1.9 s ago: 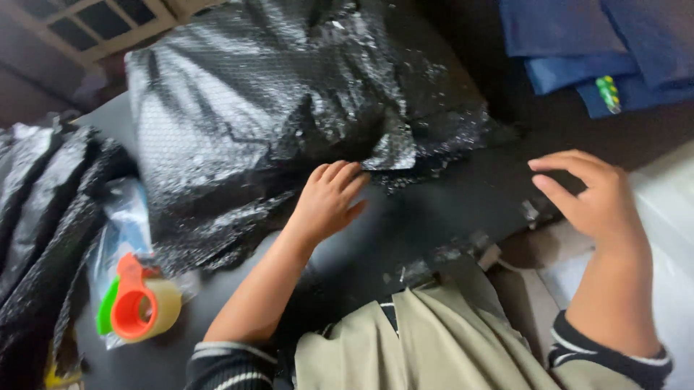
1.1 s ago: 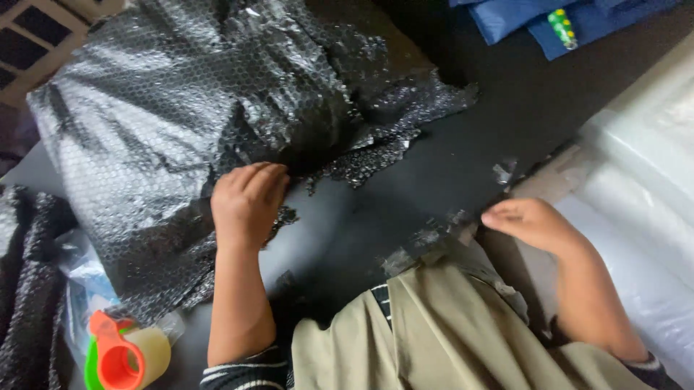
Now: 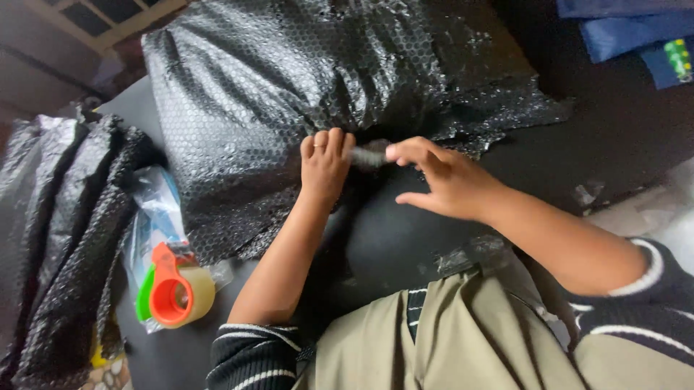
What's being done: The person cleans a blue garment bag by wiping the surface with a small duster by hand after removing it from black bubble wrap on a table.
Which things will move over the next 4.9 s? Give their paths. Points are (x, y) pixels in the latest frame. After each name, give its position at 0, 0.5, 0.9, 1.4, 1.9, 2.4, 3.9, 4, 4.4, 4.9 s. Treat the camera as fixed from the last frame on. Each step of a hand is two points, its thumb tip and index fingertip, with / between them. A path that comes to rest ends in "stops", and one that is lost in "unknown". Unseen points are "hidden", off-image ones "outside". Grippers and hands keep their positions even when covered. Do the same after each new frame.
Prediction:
black bubble-wrapped package: (331, 92) (336, 83) (344, 76) (347, 72) (344, 67) (342, 67) (347, 74) (347, 74) (359, 77) (366, 76)
strip of clear tape: (369, 157) (344, 170) (342, 164) (343, 129) (365, 186) hidden hidden hidden hidden hidden
left hand: (341, 141)/(344, 146) (368, 183)/(347, 162) (344, 160)/(342, 157) (348, 158)/(349, 156) (344, 151)/(351, 147) (344, 153)/(348, 149) (221, 164)/(203, 153) (189, 174)/(153, 167) (232, 178)/(217, 186) (303, 264)/(297, 258)
right hand: (400, 198)/(394, 161) (377, 161)/(366, 167) (373, 137)/(356, 161) (373, 127)/(363, 126) (369, 179)/(372, 171) (355, 136)/(366, 148) (389, 139)/(378, 120) (398, 137)/(389, 127) (366, 221)/(347, 208) (371, 247)/(360, 208)

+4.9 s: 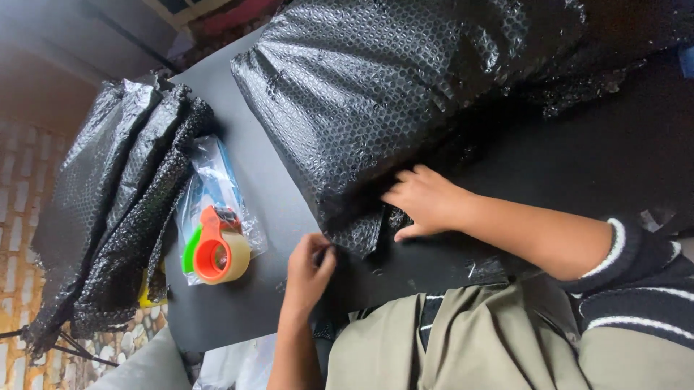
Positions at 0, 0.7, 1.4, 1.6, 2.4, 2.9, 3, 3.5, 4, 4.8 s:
left hand: (330, 247)/(325, 240) (362, 219)/(368, 197) (353, 209)/(356, 202) (355, 208)/(357, 206) (341, 187)/(344, 173) (330, 190)/(337, 183) (331, 189)/(335, 182) (336, 188)/(335, 180) (338, 187)/(339, 180) (312, 182)/(315, 183)
right hand: (398, 242)/(392, 202) (387, 220)/(401, 227) (376, 182)/(377, 187) (374, 156)/(374, 170) (364, 142)/(365, 129) (667, 200)/(670, 196) (671, 242)/(676, 244) (448, 180)/(446, 160) (418, 164)/(424, 164) (626, 273)/(633, 273)

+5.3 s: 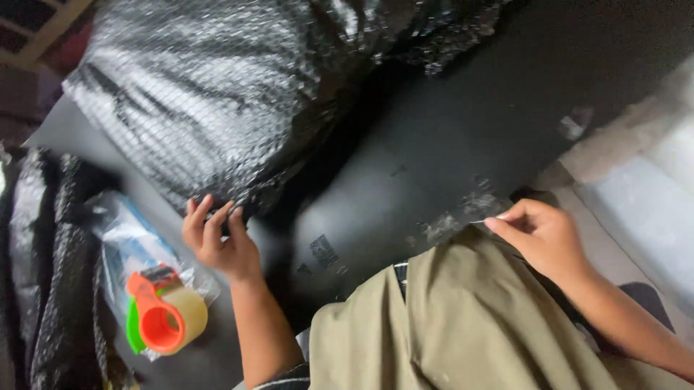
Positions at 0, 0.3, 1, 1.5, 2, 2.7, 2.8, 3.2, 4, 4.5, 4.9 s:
black bubble-wrapped package: (255, 70) (252, 64) (260, 61) (247, 68) (249, 68) (264, 57) (265, 52) (253, 70) (239, 77) (230, 77) (231, 79)
strip of clear tape: (480, 206) (459, 213) (322, 202) (235, 195) (239, 186) hidden hidden hidden hidden hidden hidden
left hand: (232, 205)/(230, 206) (230, 205)/(228, 206) (235, 202)/(232, 204) (235, 202)/(231, 205) (233, 203)/(229, 206) (294, 193)/(276, 184) (261, 188)/(258, 166) (204, 226)/(178, 190) (373, 222)/(373, 172) (363, 196)/(366, 183) (370, 196)/(371, 196)
right hand: (490, 223)/(500, 230) (488, 217)/(516, 243) (238, 179)/(250, 187) (227, 189)/(244, 192) (239, 196)/(229, 175) (327, 90)/(314, 69) (412, 10)/outside (454, 42)/(473, 12) (446, 172)/(455, 161) (413, 165)/(381, 156) (382, 153)/(375, 160)

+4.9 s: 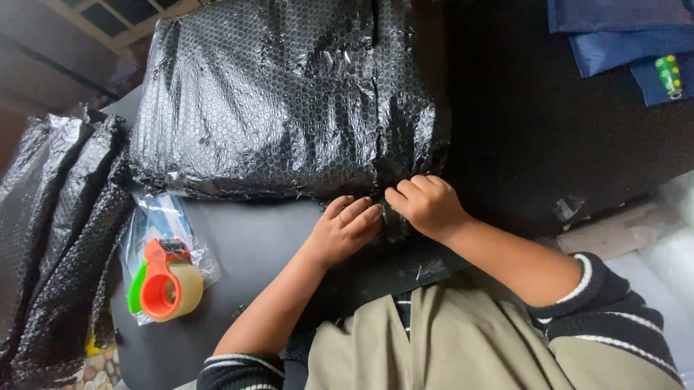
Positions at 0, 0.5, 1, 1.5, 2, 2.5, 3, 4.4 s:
black bubble-wrapped package: (293, 97) (290, 95) (288, 98) (286, 98) (299, 125) (307, 132) stops
strip of clear tape: (429, 270) (429, 270) (429, 270) (429, 270) (429, 270) (436, 265) (438, 262) (414, 238)
left hand: (378, 220)/(379, 220) (378, 197)/(380, 195) (374, 186)/(374, 178) (346, 179)/(347, 175) (412, 264)/(415, 254) (418, 272)/(415, 265) (420, 266)/(418, 264) (388, 235)/(381, 229)
right hand: (397, 186)/(390, 191) (401, 194)/(402, 201) (401, 169)/(407, 165) (407, 158)/(399, 156) stops

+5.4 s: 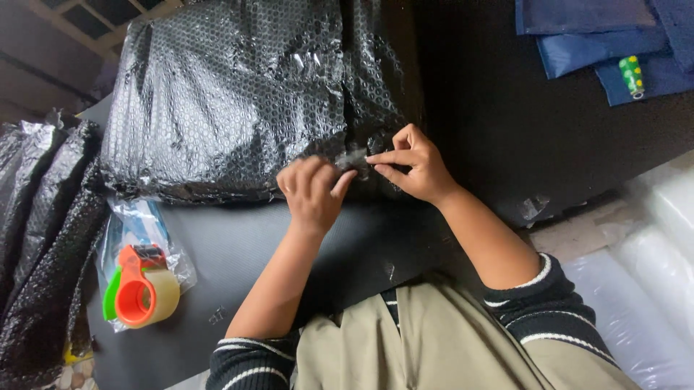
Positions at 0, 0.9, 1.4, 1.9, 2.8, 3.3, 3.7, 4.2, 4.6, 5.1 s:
black bubble-wrapped package: (260, 103) (248, 96) (253, 93) (259, 92) (270, 97) (287, 100) (282, 101) (280, 104) (276, 94) (269, 97)
green-handled feather duster: (629, 67) (629, 67) (629, 67) (629, 67) (629, 67) (584, 72) outside (248, 131) (257, 152) (255, 145)
strip of clear tape: (351, 161) (340, 158) (344, 159) (356, 143) stops
left hand: (353, 175)/(337, 169) (353, 177)/(335, 147) (352, 180)/(338, 153) (178, 154)/(152, 142) (159, 191)/(148, 199) (169, 211)/(151, 205) (166, 212)/(142, 195) (146, 228)/(153, 201) (153, 216)/(146, 199) (142, 230)/(132, 206)
right hand: (375, 165)/(370, 161) (374, 171)/(369, 163) (350, 178)/(345, 150) (349, 198)/(345, 150) (412, 153)/(410, 100) (576, 77)/(599, 72) (525, 103)/(523, 89) (335, 96)/(331, 84) (346, 104)/(336, 89) (351, 100)/(344, 88)

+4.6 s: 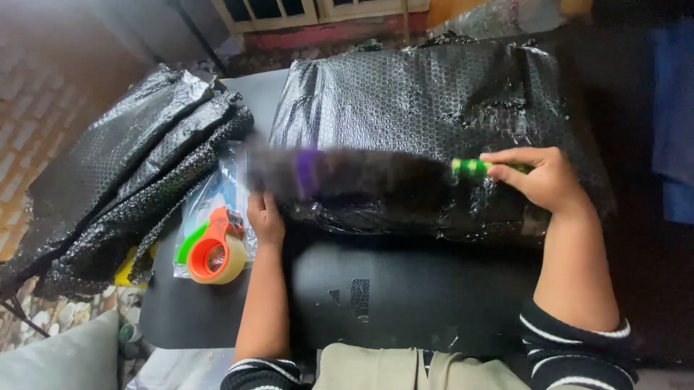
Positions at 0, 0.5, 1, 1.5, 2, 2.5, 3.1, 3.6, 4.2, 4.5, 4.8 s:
black bubble-wrapped package: (428, 135) (425, 136) (425, 138) (427, 141) (438, 149) (443, 154) (444, 152) (447, 148) (447, 149) (447, 146) (441, 149)
green-handled feather duster: (385, 175) (388, 169) (391, 179) (441, 124) (496, 99) (538, 85) (570, 93) (600, 84) (559, 97) (530, 121) (518, 125)
left hand: (266, 190)/(265, 173) (259, 199)/(251, 174) (260, 200)/(250, 175) (344, 226)/(326, 188) (341, 223)/(330, 188) (339, 222)/(330, 188) (339, 221)/(330, 188) (338, 221)/(330, 188) (336, 223)/(329, 188) (325, 225)/(315, 191) (272, 204)/(260, 179)
right hand: (492, 169)/(487, 153) (501, 168)/(496, 155) (493, 173)/(497, 158) (539, 154)/(541, 145) (601, 154)/(598, 148) (621, 151)/(617, 148) (668, 170)/(661, 168) (680, 164)/(671, 166) (657, 167)/(649, 166) (645, 165)/(637, 169) (641, 168)/(634, 167)

